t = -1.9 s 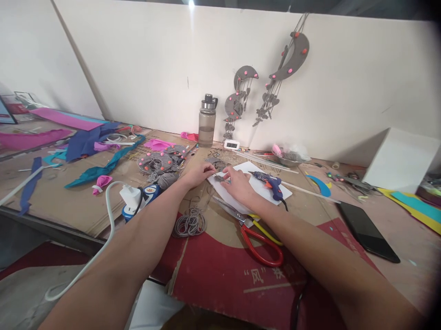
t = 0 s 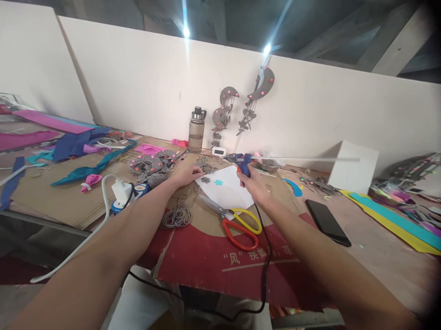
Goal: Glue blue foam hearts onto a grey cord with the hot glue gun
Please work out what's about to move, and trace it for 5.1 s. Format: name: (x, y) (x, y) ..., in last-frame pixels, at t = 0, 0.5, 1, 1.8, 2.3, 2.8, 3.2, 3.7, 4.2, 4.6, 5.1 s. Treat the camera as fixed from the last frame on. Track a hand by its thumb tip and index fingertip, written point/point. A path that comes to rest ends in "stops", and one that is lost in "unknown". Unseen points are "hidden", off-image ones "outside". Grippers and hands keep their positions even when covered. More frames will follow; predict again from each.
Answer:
blue hot glue gun: (242, 161) (233, 168) (231, 169) (230, 172) stops
right hand: (239, 174)/(240, 174) (232, 183)/(228, 178) (226, 173)/(226, 174) (227, 179)/(228, 184) (227, 180)/(228, 184) (226, 181)/(228, 183) (227, 182)/(227, 183) (228, 182)/(227, 181) (227, 182)/(227, 180) (229, 182)/(228, 182) (227, 182)/(226, 178)

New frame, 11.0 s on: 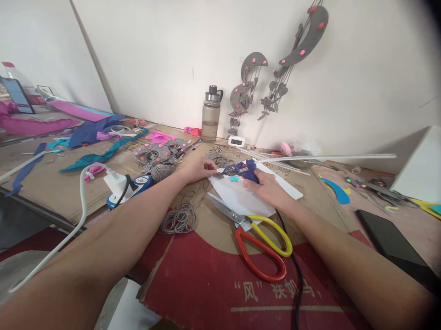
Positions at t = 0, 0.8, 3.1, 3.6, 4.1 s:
blue hot glue gun: (247, 170) (248, 168) (293, 178) (299, 183) (301, 186)
left hand: (218, 173)/(215, 174) (217, 173)/(215, 174) (213, 165)/(214, 167) (213, 164)/(213, 167) (211, 161)/(210, 164)
right hand: (245, 180)/(245, 175) (247, 179)/(246, 177) (298, 180)/(303, 184) (300, 189)/(313, 184) (252, 249)/(253, 230)

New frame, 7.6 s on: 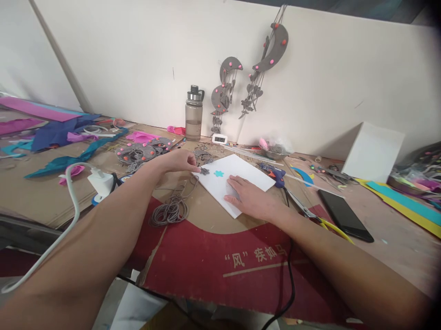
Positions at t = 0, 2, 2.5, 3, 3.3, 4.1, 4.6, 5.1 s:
grey foam ornament with cords: (205, 156) hidden hidden (205, 148) (206, 143) (201, 136) (192, 152) (200, 154)
right hand: (225, 197)/(227, 181) (216, 175)/(220, 174) (216, 176)/(219, 176) (217, 177)/(219, 174) (217, 176)/(219, 175) (217, 176)/(219, 174) (217, 177)/(218, 174) (220, 174)/(219, 179)

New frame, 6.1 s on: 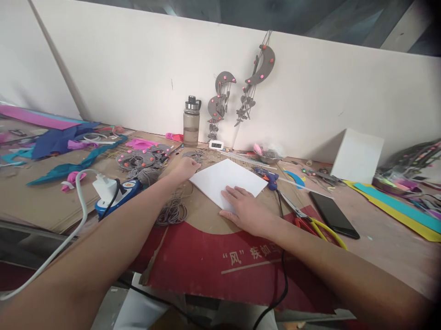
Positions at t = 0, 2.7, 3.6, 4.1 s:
white square board: (228, 184) (272, 137) (249, 132) (204, 135)
coil of grey cord: (172, 213) (172, 213) (180, 200) (183, 195)
left hand: (202, 168)/(197, 176) (200, 203)/(196, 196) unknown
right hand: (221, 215)/(222, 193) (274, 174)/(276, 164) (252, 153)/(255, 149) (222, 163)/(221, 158)

